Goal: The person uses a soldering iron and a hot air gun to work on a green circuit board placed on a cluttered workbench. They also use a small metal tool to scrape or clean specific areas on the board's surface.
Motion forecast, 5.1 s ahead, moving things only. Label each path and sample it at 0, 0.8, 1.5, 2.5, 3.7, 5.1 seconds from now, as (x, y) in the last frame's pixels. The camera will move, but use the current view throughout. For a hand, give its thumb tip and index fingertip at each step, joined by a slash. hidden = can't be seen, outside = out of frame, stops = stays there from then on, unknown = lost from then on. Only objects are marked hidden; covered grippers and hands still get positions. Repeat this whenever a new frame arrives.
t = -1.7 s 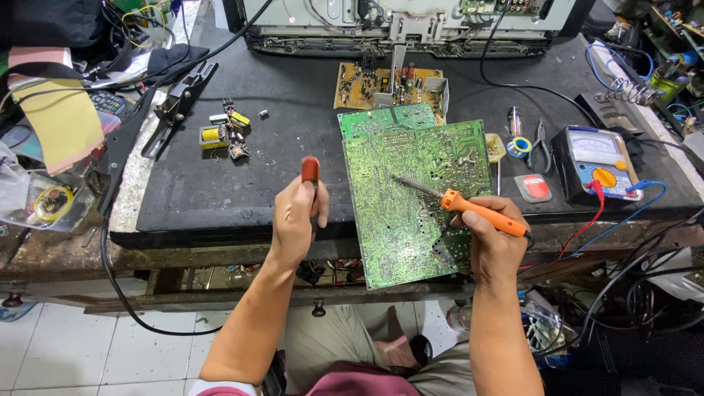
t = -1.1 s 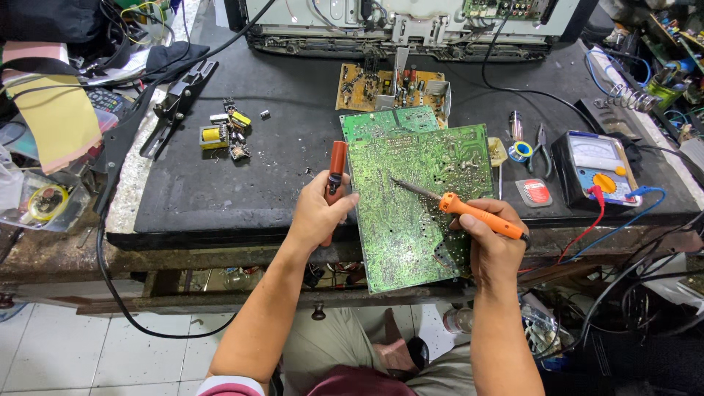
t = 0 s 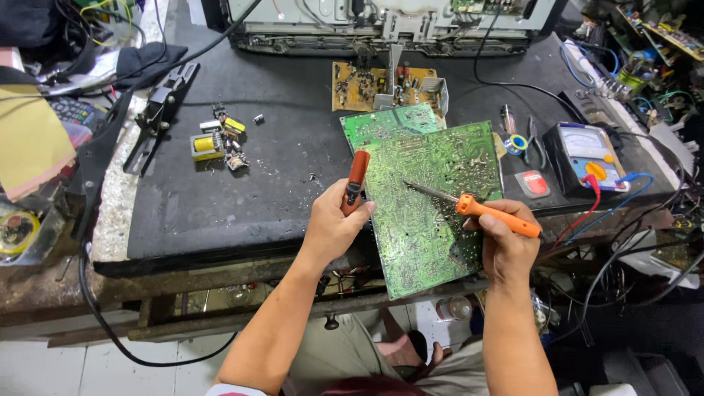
orange soldering iron: (473, 208) (472, 197) (471, 192) (492, 196) (470, 204) (471, 203)
red and black desoldering pump: (351, 198) (349, 200) (384, 145) (440, 156) (339, 199) (344, 196)
left hand: (366, 203)/(359, 194) (367, 204)/(359, 197) (403, 150)/(399, 122) (450, 166)/(451, 155) (363, 201)/(350, 185) (361, 200)/(360, 186)
right hand: (486, 218)/(492, 204) (484, 205)/(487, 192) (482, 199)/(483, 185) (506, 207)/(508, 191) (485, 214)/(487, 202) (485, 208)/(485, 199)

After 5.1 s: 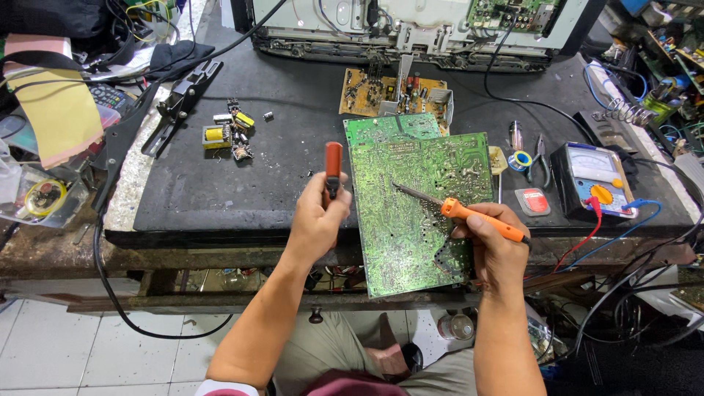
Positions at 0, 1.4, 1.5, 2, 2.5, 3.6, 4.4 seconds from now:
red and black desoldering pump: (331, 190) (383, 126) (384, 124) (385, 128) (405, 143) (334, 203) (337, 204)
left hand: (346, 196)/(347, 183) (397, 134)/(401, 112) (399, 134)/(401, 112) (399, 138)/(403, 117) (417, 150)/(424, 138) (355, 202)/(350, 192) (359, 208)/(352, 194)
right hand: (471, 217)/(474, 208) (474, 207)/(473, 199) (475, 206)/(475, 199) (474, 206)/(473, 203) (474, 210)/(474, 203) (469, 237)/(480, 224) (469, 234)/(475, 220)

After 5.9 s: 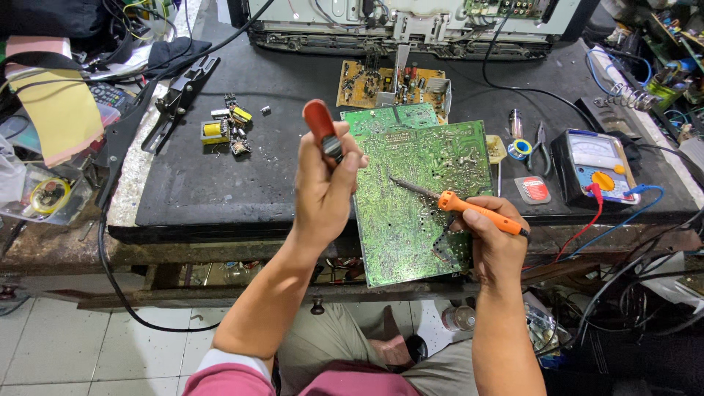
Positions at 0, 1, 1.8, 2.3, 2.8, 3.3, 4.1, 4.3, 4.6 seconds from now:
red and black desoldering pump: (332, 151) (413, 150) (315, 200) (335, 196) (335, 199) (321, 181) (373, 130) (378, 129) (387, 135)
left hand: (350, 155)/(349, 127) (419, 160)/(425, 141) (310, 185)/(327, 185) (352, 198)/(347, 180) (354, 205)/(348, 182) (334, 188)/(341, 174) (391, 136)/(391, 120) (395, 136)/(396, 120) (403, 140)/(407, 126)
right hand: (469, 213)/(473, 202) (481, 219)/(485, 207) (461, 229)/(471, 219) (466, 219)/(472, 207) (467, 215)/(472, 203) (466, 211)/(471, 197) stops

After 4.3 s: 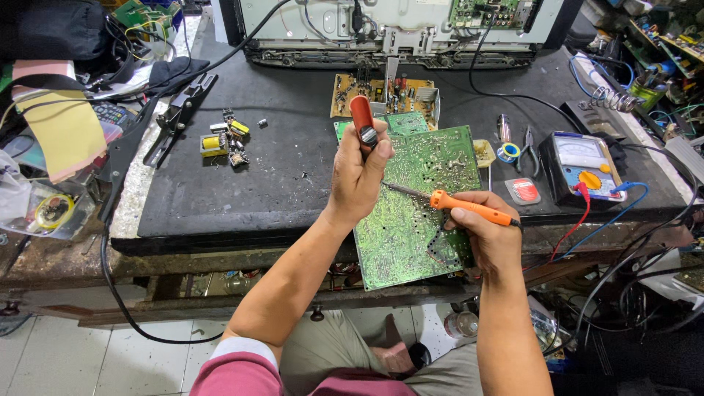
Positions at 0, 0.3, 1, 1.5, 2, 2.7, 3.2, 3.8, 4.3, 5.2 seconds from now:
orange soldering iron: (448, 201) (448, 203) (453, 215) (450, 212) (448, 210) (447, 203) (447, 206) (434, 240) (404, 236) (424, 233)
red and black desoldering pump: (367, 137) (376, 142) (295, 217) (311, 202) (329, 164) (365, 143) (383, 150) (317, 196) (332, 194) (332, 194)
left hand: (384, 143)/(384, 128) (391, 147)/(395, 133) (293, 202)/(313, 223) (322, 201)/(323, 190) (344, 164)/(345, 151) (381, 148)/(379, 131) (396, 156)/(399, 148) (337, 189)/(331, 182) (352, 195)/(346, 185) (350, 195)/(345, 186)
right hand: (455, 210)/(460, 195) (457, 214)/(463, 199) (464, 226)/(472, 213) (458, 221)/(466, 211) (458, 219)/(464, 206) (454, 213)/(462, 198) (457, 215)/(465, 201) (430, 254)/(442, 245) (399, 254)/(403, 243) (413, 249)/(426, 241)

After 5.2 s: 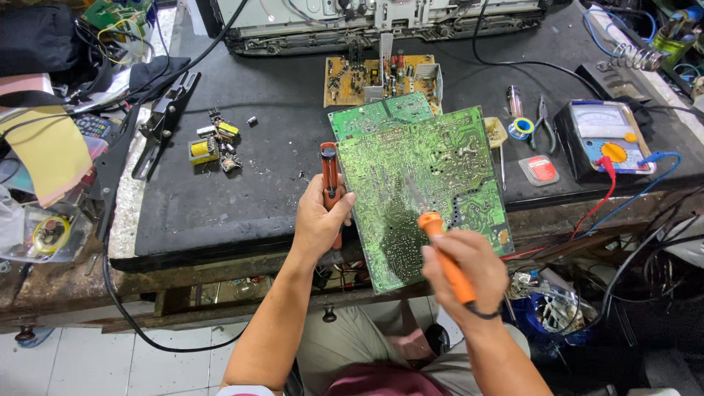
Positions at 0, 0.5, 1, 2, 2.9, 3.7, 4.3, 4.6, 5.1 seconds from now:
orange soldering iron: (435, 233) (457, 212) (460, 213) (456, 216) (534, 199) outside (691, 71) (667, 77) (667, 77)
right hand: (423, 251)/(437, 243) (469, 221)/(476, 214) (472, 224)/(477, 211) (469, 227)/(475, 213) (553, 215)/(550, 202) outside outside/(692, 74) (643, 85)/(656, 68) (507, 166)/(513, 149)

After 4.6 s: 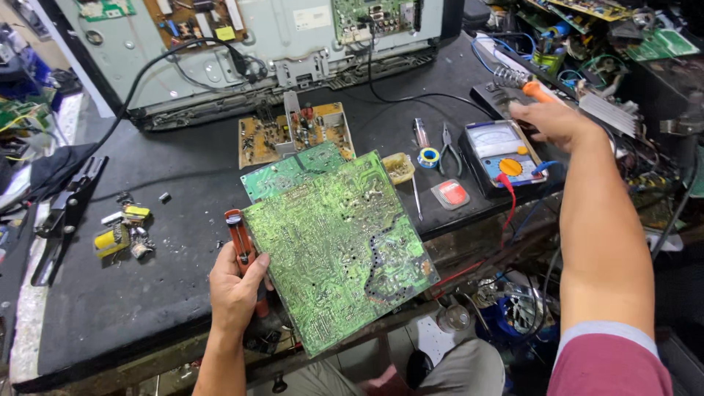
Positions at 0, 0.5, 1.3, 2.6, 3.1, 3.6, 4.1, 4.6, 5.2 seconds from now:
red and black desoldering pump: (248, 264) (242, 263) (236, 251) (248, 266) (250, 270) (197, 229) (186, 248) stops
small thin metal tool: (417, 198) (414, 185) (419, 200) (321, 289) (318, 286) (312, 278) stops
left hand: (266, 255)/(258, 255) (265, 252)/(259, 244) (263, 230)/(253, 230) (268, 247)/(254, 240) (294, 261)/(258, 235) (214, 223)/(200, 207) (293, 267)/(235, 223) (303, 273)/(257, 225) (309, 277)/(256, 225)
right hand: (509, 107)/(519, 89) (419, 194)/(422, 177) (440, 233)/(440, 223) (328, 315)/(325, 293) (323, 308)/(313, 286) stops

